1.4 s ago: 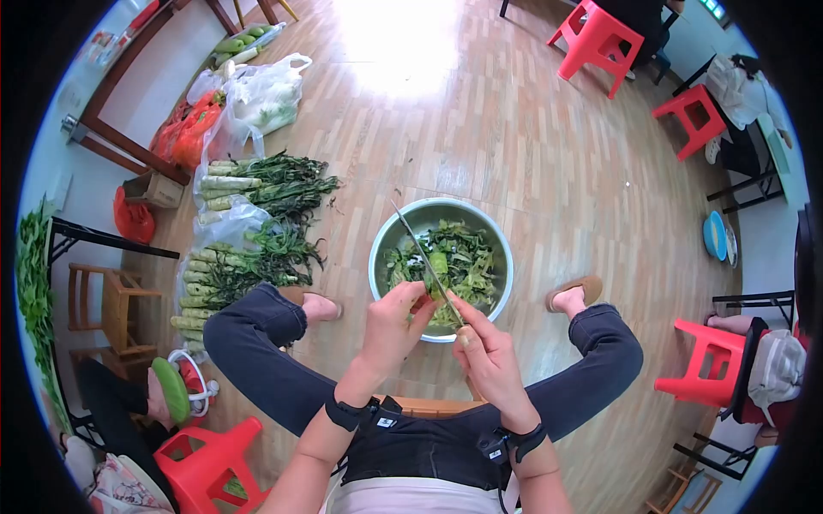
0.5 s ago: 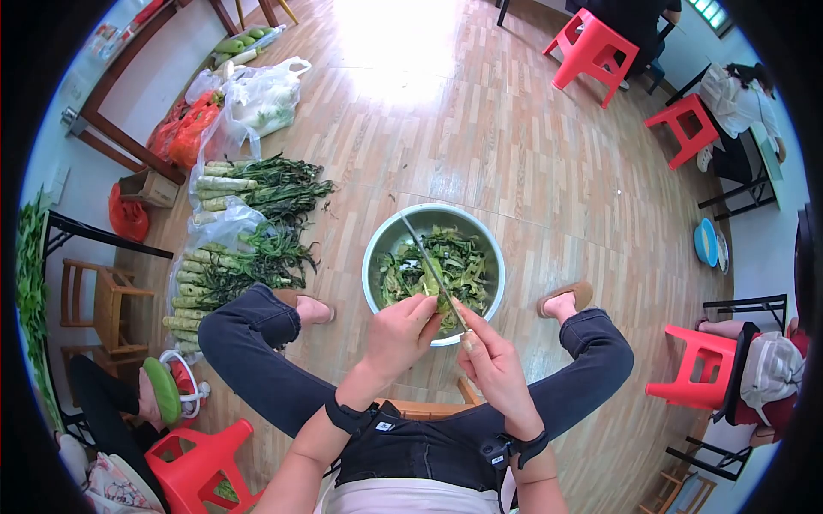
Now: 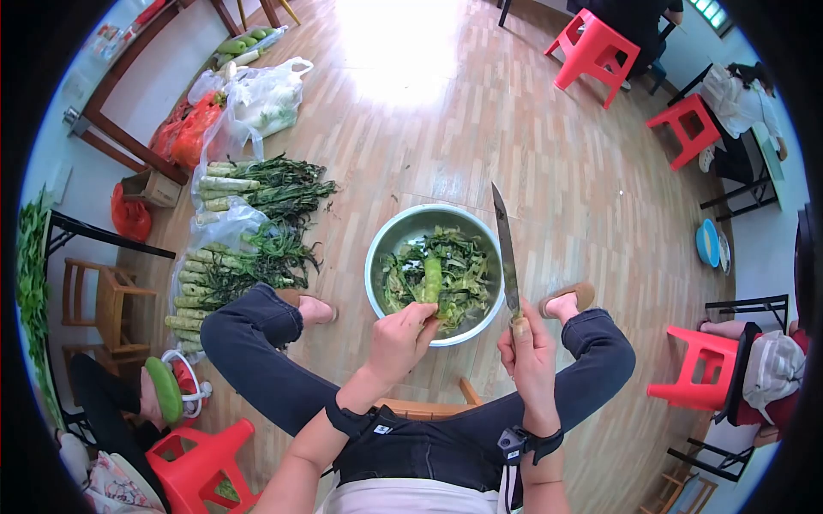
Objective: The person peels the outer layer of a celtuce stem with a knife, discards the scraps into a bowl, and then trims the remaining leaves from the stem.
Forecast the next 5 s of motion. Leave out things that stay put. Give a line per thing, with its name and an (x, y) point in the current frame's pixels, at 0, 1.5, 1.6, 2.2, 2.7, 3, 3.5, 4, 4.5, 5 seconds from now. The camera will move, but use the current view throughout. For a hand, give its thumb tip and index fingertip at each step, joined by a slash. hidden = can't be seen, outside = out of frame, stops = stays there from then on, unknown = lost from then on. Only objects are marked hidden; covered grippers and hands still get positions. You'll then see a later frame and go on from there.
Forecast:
kitchen knife: (508, 261) (453, 292) (436, 285) (403, 303) (409, 318) (417, 302) (402, 312) (388, 312) (410, 299) (408, 307)
peeled green celtuce stem: (432, 284) (434, 289) (437, 288) (439, 295) (440, 298) (442, 298) stops
left hand: (434, 324)/(431, 310) (409, 324)/(404, 312) (408, 324)/(402, 310) (410, 336)/(400, 325) (407, 343)/(404, 339) (411, 343)/(407, 336) (409, 340)/(406, 333) (416, 340)/(407, 334) (415, 338)/(405, 324) (416, 341)/(410, 331)
right hand: (513, 322)/(510, 293) (462, 331)/(463, 306) (459, 336)/(458, 304) (439, 352)/(429, 321) (437, 361)/(429, 331) (448, 352)/(432, 326) (436, 351)/(428, 321) (432, 357)/(433, 320) (443, 347)/(430, 322) (444, 348)/(433, 321)

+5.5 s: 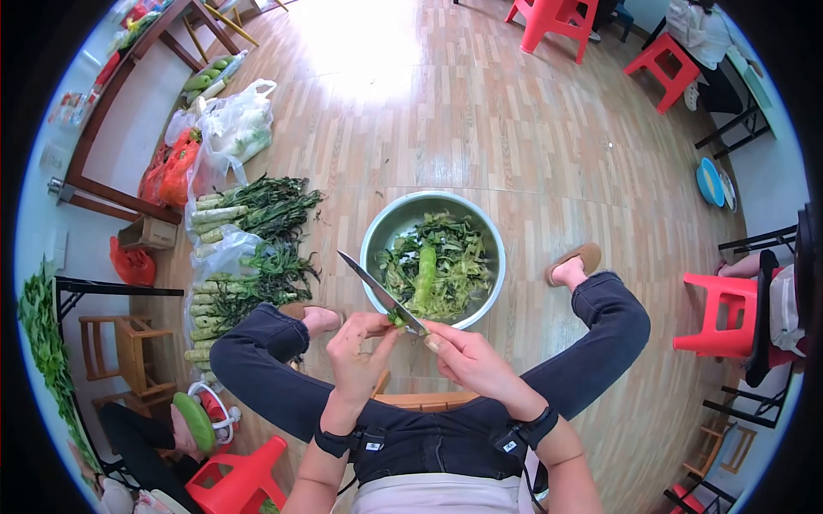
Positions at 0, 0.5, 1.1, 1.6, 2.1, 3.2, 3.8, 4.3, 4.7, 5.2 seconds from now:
kitchen knife: (387, 301) (381, 298) (409, 277) (403, 294) (422, 266) (400, 287) (404, 283) (419, 280) (410, 282) (426, 282)
left hand: (395, 330)/(387, 321) (401, 327)/(390, 318) (399, 322)/(384, 310) (402, 325)/(386, 315) (368, 311)/(368, 302) (395, 308)/(394, 296) (393, 307)/(392, 295) (387, 307)/(387, 295) stops
right hand: (430, 340)/(413, 323) (419, 335)/(410, 307) (442, 318)/(436, 293) (420, 327)/(422, 306) (441, 312)/(448, 286) (430, 337)/(438, 295) (430, 334)/(435, 294) (439, 327)/(444, 294) (436, 332)/(440, 299) (441, 324)/(444, 296)

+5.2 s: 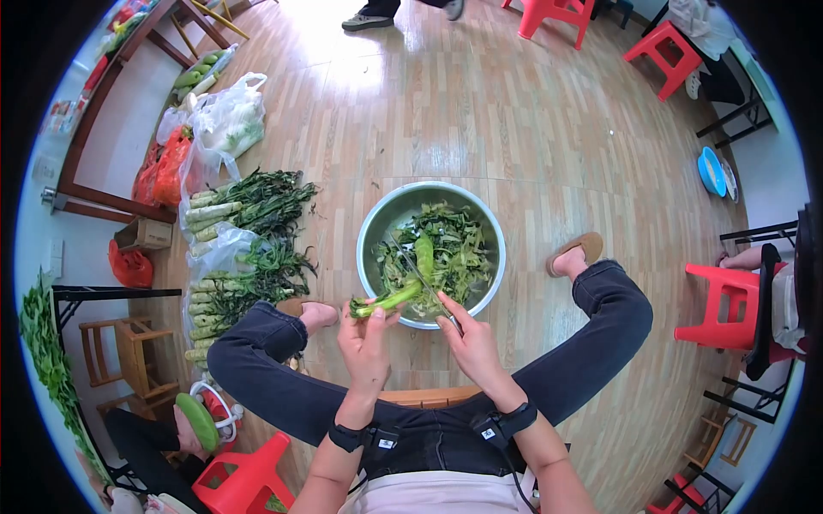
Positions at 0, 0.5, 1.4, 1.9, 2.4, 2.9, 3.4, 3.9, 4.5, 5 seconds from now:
kitchen knife: (423, 280) (408, 283) (414, 280) (418, 282) (410, 279) (403, 286) (399, 286) (405, 277) (411, 275) (414, 269)
peeled green celtuce stem: (414, 288) (411, 288) (412, 287) (412, 289) (409, 287) (410, 288) (407, 285) (410, 282) (405, 275) (404, 273)
right hand: (440, 324)/(443, 295) (434, 331)/(436, 301) (432, 327)/(436, 296) (434, 325)/(437, 298) (427, 323)/(429, 295) (424, 333)/(426, 303) (417, 337)/(425, 299) (427, 326)/(435, 290) (430, 325)/(437, 293) (431, 320)/(438, 288)

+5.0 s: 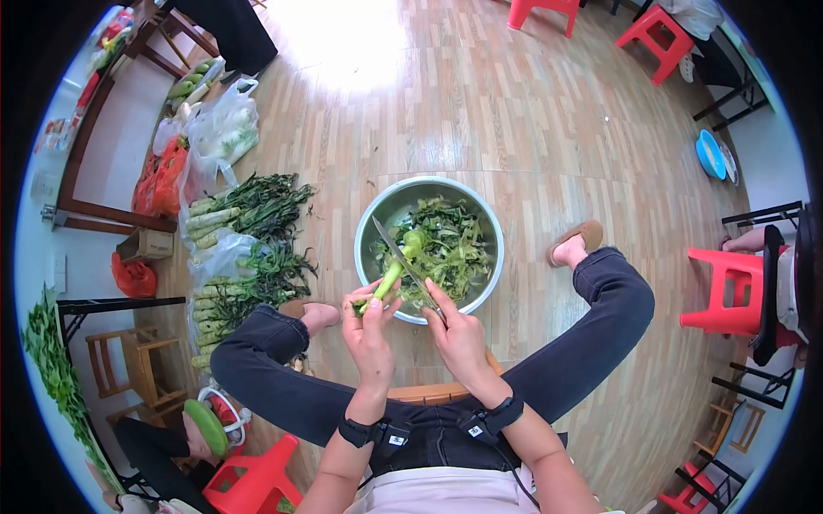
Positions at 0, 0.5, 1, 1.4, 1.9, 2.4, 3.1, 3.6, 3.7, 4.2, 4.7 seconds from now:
kitchen knife: (406, 265) (409, 265) (404, 268) (408, 271) (405, 266) (391, 282) (372, 282) (386, 270) (384, 270) (410, 252) (466, 251)
peeled green celtuce stem: (395, 269) (394, 266) (391, 265) (390, 264) (391, 261) (392, 269) (405, 274) (405, 271) (403, 271) (393, 271) (371, 276)
left hand: (373, 299)/(377, 287) (370, 302)/(375, 290) (366, 300)/(371, 298) (366, 302)/(372, 297) (364, 296)/(373, 285) (361, 302)/(373, 294) (363, 295)/(376, 290) (363, 296)/(379, 286) (362, 296)/(379, 286) (365, 291)/(381, 283) (337, 294)/(353, 287)
right hand: (425, 315)/(431, 282) (425, 311)/(430, 282) (421, 317)/(425, 288) (423, 314)/(427, 287) (419, 309)/(421, 285) (409, 326)/(411, 292) (397, 333)/(405, 289) (405, 321)/(413, 279) (404, 320)/(412, 278) (412, 309)/(412, 280) (459, 281)/(459, 268)

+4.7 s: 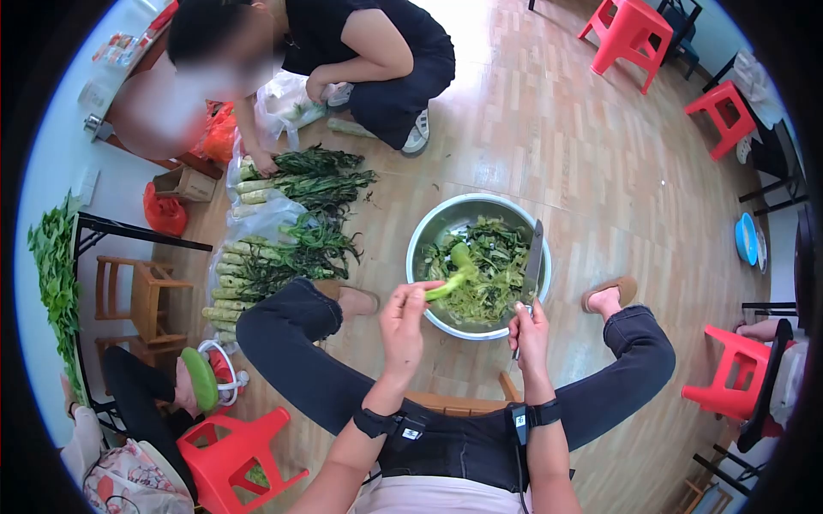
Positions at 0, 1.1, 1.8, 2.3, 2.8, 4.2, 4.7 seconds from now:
kitchen knife: (531, 279) (510, 276) (497, 262) (433, 267) (450, 276) (435, 297) (441, 294)
peeled green celtuce stem: (455, 281) (450, 276) (439, 266) (420, 270) (437, 288) (423, 286) (426, 291)
left hand: (418, 290)/(434, 287) (417, 282)/(432, 279) (380, 268)/(407, 256) (379, 292)/(387, 267) (407, 295)/(414, 289) (393, 292)/(396, 290) (392, 295)/(400, 295)
right hand: (519, 305)/(520, 293) (503, 300)/(508, 302) (485, 308)/(486, 314) (434, 310)/(428, 310) (451, 321)/(450, 323) (446, 328)/(457, 330) (456, 328)/(466, 329)

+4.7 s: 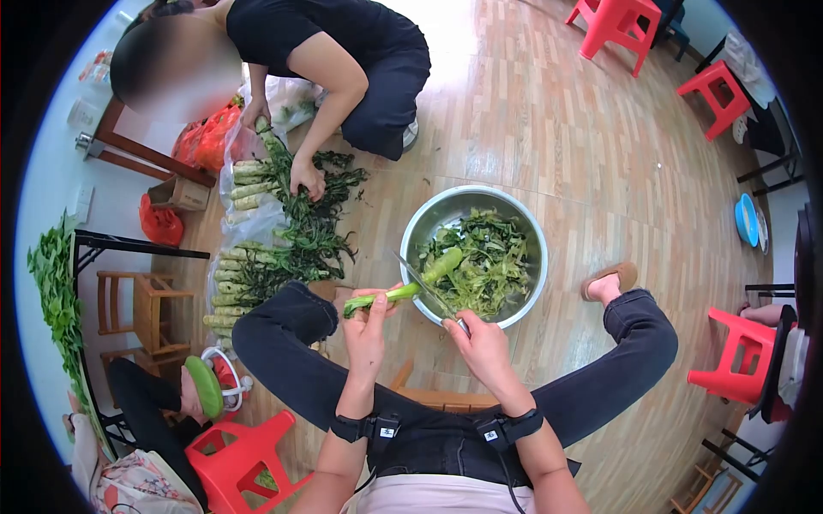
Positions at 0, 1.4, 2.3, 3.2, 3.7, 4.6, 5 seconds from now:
kitchen knife: (430, 290) (425, 279) (434, 283) (441, 287) (425, 273) (449, 278) (485, 285)
peeled green celtuce stem: (413, 288) (413, 294) (419, 303) (408, 284) (405, 282) (414, 289) (394, 286)
left hand: (378, 294)/(386, 294) (415, 296)/(411, 288) (419, 311)/(415, 301) (422, 281)/(414, 270) (417, 281)/(409, 273) (429, 283)/(420, 269) (425, 276)/(419, 267)
right hand: (447, 324)/(458, 324) (439, 307)/(455, 311) (449, 313)/(462, 316) (445, 307)/(450, 314) (438, 303)/(444, 309) (454, 297)/(461, 309) (480, 304)/(482, 311)

